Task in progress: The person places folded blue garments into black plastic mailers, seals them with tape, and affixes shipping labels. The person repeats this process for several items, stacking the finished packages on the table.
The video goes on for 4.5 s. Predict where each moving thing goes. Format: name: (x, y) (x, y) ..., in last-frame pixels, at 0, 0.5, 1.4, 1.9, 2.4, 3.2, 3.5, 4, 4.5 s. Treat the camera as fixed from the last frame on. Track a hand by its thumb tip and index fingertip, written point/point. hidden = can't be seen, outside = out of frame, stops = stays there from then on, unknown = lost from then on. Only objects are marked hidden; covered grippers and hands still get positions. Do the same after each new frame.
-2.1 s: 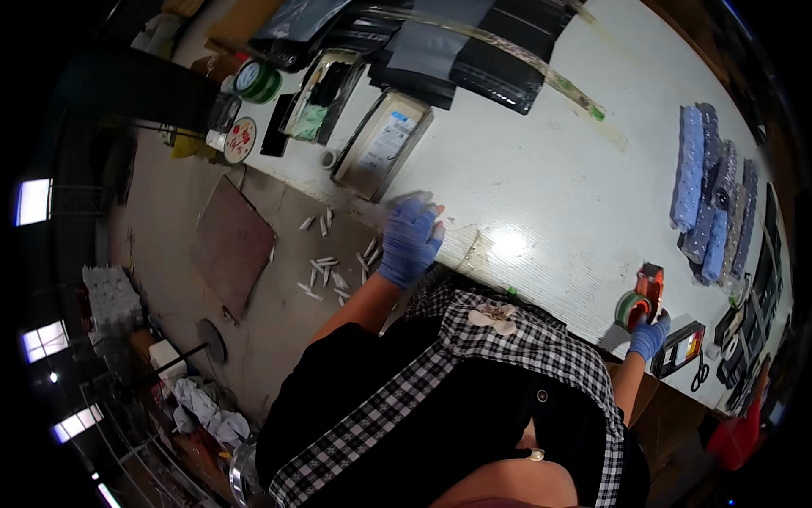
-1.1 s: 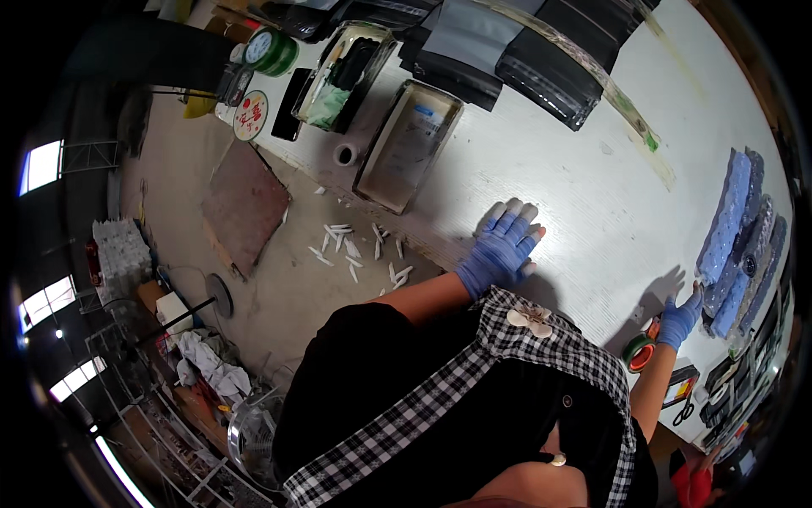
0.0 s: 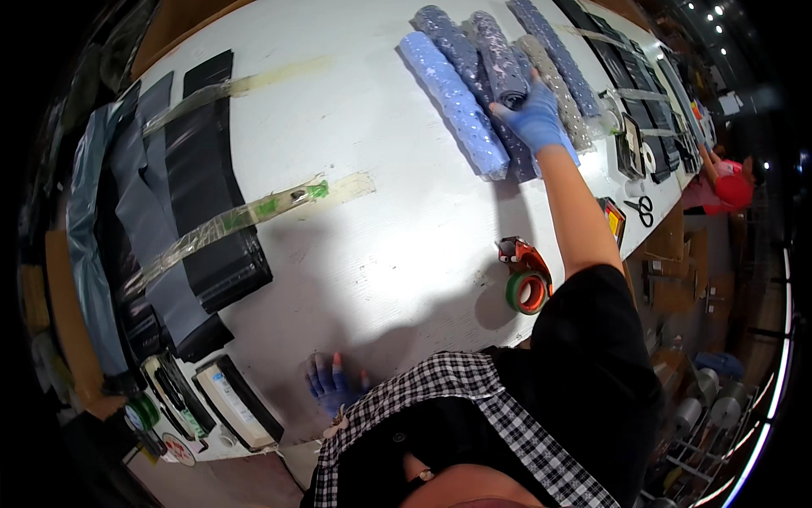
grey-blue rolled mat: (467, 70) (482, 78) (385, 192) (374, 206) (502, 256) (455, 348) (465, 343) (396, 285) (393, 299)
grey-purple rolled mat: (500, 60) (510, 42) stops
grey plastic mailer: (150, 222) (150, 222) (153, 252) (140, 239) (208, 212) (363, 173) (375, 168) (285, 138) (314, 152)
left hand: (361, 373)/(337, 355) (363, 377)/(338, 357) (203, 331)/(190, 311) (123, 313)/(121, 307) unknown
right hand: (506, 101)/(538, 75) (491, 135)/(509, 108) (419, 273)/(436, 223) (396, 267)/(410, 202) (540, 357)/(526, 277) (499, 411)/(493, 365) (516, 411)/(493, 362) (420, 341)/(431, 283) (390, 232)/(394, 231)

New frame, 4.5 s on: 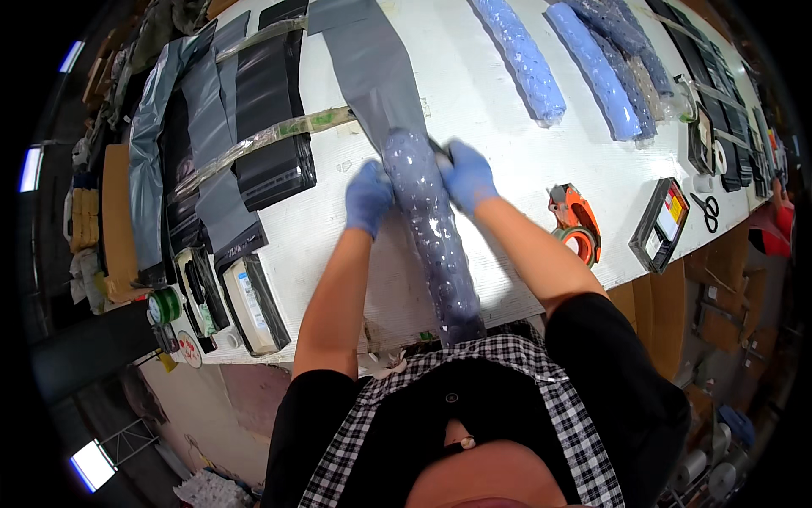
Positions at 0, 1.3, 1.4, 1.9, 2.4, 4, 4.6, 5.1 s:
grey-blue rolled mat: (434, 235) (413, 185) (413, 188) (457, 193) (441, 193) hidden hidden hidden
grey plastic mailer: (374, 76) (400, 137) (400, 141) (443, 153) (432, 172) (390, 214) (402, 228) (399, 239)
small white card: hidden (633, 232) (637, 233) (506, 281) (476, 252) hidden hidden hidden
left hand: (385, 178)/(384, 179) (422, 234)/(391, 220) (416, 245)/(385, 225) (456, 252)/(458, 241) (434, 250)/(431, 238) (409, 331)/(408, 334) (411, 342)/(410, 338) (367, 299)/(371, 289)
right hand: (439, 159)/(444, 162) (638, 234)/(641, 231) (644, 234)/(647, 231) (520, 286)/(516, 259) (475, 246)/(484, 236) (459, 313)/(471, 299) (413, 345)/(408, 335) (526, 291)/(530, 285)

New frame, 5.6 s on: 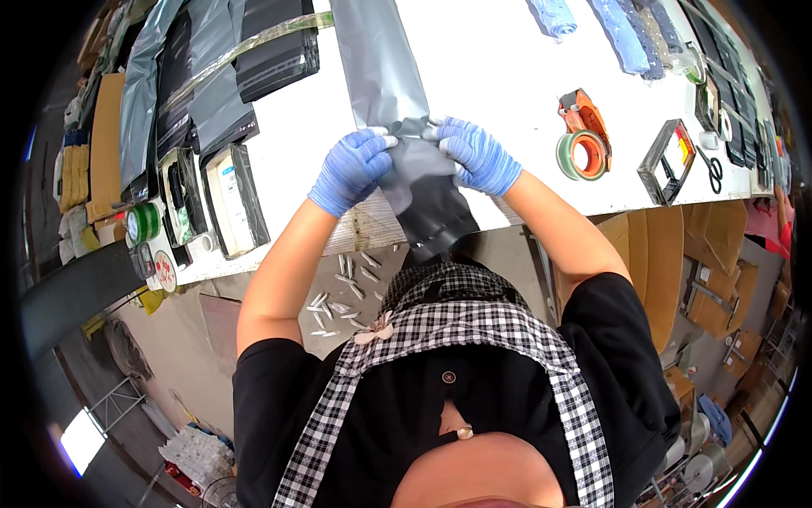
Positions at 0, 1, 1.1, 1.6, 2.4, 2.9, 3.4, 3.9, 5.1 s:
grey plastic mailer: (387, 83) (391, 138) (391, 119) (402, 136) (381, 109) (381, 109) (381, 109) (381, 109) (395, 133)
white shipping label: (233, 197) (233, 197) (233, 197) (232, 194) (355, 194) (400, 197) (413, 199) (383, 253) (377, 86)
left hand: (379, 158)/(383, 154) (384, 205)/(362, 189) (417, 212)/(392, 186) (246, 214)/(237, 198) (354, 239)/(343, 234) (400, 259)/(402, 251) (403, 258)/(405, 253) (399, 257)/(391, 251) (412, 282)/(399, 259)
right hand: (447, 152)/(434, 144) (443, 176)/(460, 152) (431, 194)/(452, 152) (451, 200)/(468, 151) (383, 233)/(378, 213) (434, 200)/(428, 195) (443, 205)/(439, 198) (408, 266)/(403, 250) (383, 139)/(379, 98)

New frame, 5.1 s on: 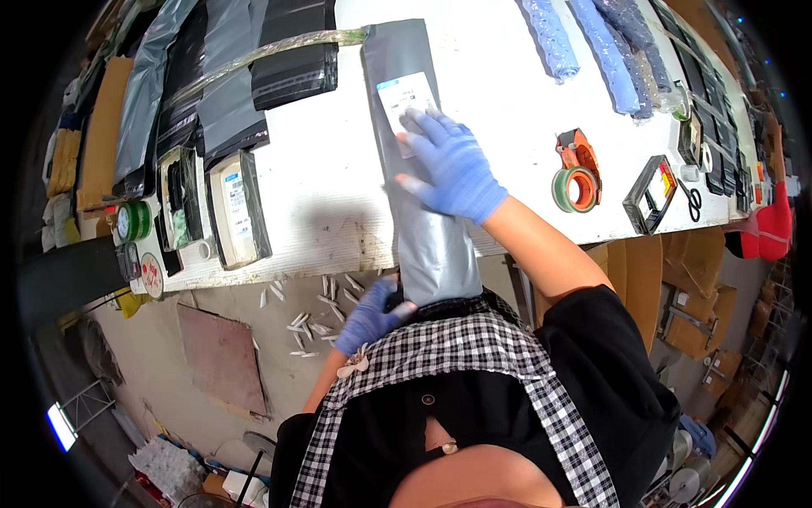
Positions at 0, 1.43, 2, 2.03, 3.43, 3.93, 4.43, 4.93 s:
orange tape dispenser: (576, 173) (463, 312) (482, 282) (481, 283) (419, 289) (507, 199) (515, 178) (515, 178)
grey plastic mailer: (419, 159) (407, 212) (409, 202) (410, 203) (376, 206) (358, 165) (371, 158) outside
white shipping label: (410, 112) (415, 164) (416, 154) (418, 157) (403, 165) (341, 150) (355, 150) outside
left hand: (412, 305)/(397, 282) (425, 306)/(428, 305) (369, 263)/(338, 245) (378, 272)/(342, 252) (337, 306)/(349, 290) (361, 265)/(309, 232) (370, 312)/(323, 273) (452, 187)/(437, 137)
right hand: (402, 163)/(402, 123) (467, 319)/(481, 293) (493, 294)/(496, 268) (491, 294)/(495, 268) (438, 305)/(419, 282) (514, 198)/(509, 167) (348, 236)/(342, 218) (514, 73)/(466, 37)

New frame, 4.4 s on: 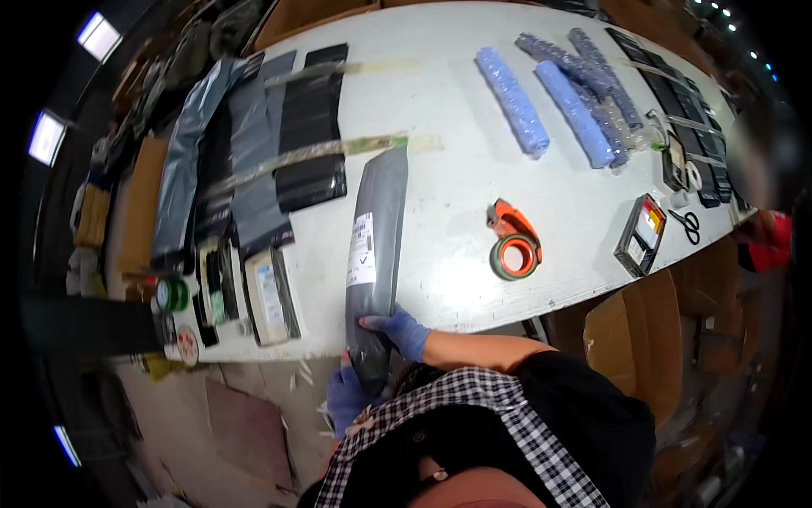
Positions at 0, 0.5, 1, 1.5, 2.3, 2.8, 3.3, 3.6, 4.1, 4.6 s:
orange tape dispenser: (514, 241) (514, 241) (514, 241) (514, 241) (514, 241) (514, 241) (514, 241) (501, 243) (551, 211) (568, 212)
grey-blue rolled mat: (604, 76) (604, 76) (604, 76) (604, 76) (596, 66) (625, 63) (612, 54) (390, 193) (385, 209) (460, 192)
grey plastic mailer: (377, 254) (454, 75) (561, 25) outside hidden hidden hidden hidden hidden hidden
white shipping label: (363, 249) (443, 61) (550, 21) outside hidden hidden hidden hidden hidden hidden
left hand: (389, 384)/(346, 352) (438, 273)/(425, 232) (555, 181)/(522, 138) outside (412, 282)/(399, 260) (413, 302)/(400, 275) (421, 292)/(401, 270) (412, 274)/(361, 244) (427, 277)/(373, 240) (266, 250)/(260, 236)
right hand: (364, 320)/(359, 306) (466, 173)/(432, 145) (602, 101)/(559, 59) (529, 80)/(533, 60) (616, 111)/(626, 101) (640, 84)/(636, 94) (645, 122)/(640, 107) (466, 267)/(464, 243) (526, 232)/(541, 195) (457, 229)/(476, 193)

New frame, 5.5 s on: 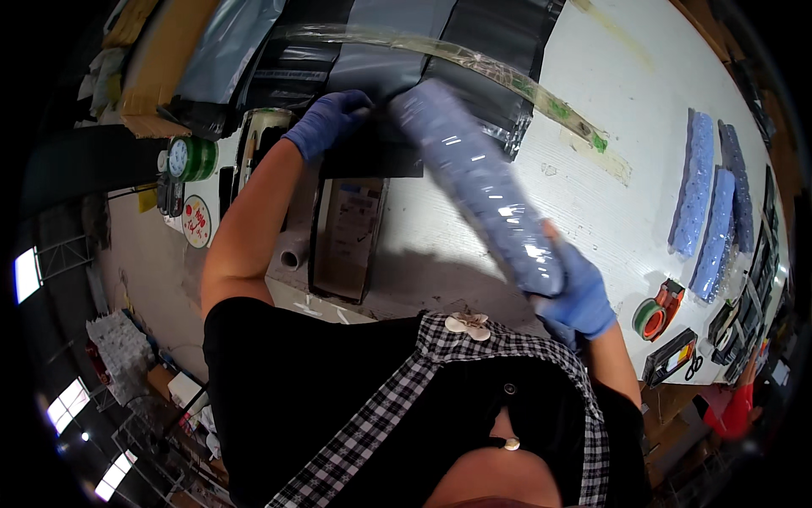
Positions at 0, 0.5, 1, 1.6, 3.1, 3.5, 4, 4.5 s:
grey-blue rolled mat: (488, 203) (627, 331) (658, 442) (591, 402) (592, 375) (595, 377) (619, 329) (615, 318)
grey plastic mailer: (387, 57) outside (606, 103) (533, 150) (560, 176) (600, 168) (588, 57) (603, 83)
left hand: (363, 114)/(368, 109) (606, 123)/(632, 52) (664, 283)/(667, 280) (569, 260)/(562, 256) (570, 140)/(575, 118) (565, 209)/(565, 180) (568, 172)/(564, 168) (554, 260)/(545, 258)
right hand: (536, 299)/(549, 222) (570, 353)/(593, 287) (589, 429)/(618, 383) (534, 412)/(567, 381) (530, 408)/(564, 380) (531, 404)/(562, 379) (584, 273)/(613, 253) (590, 298)/(584, 294)

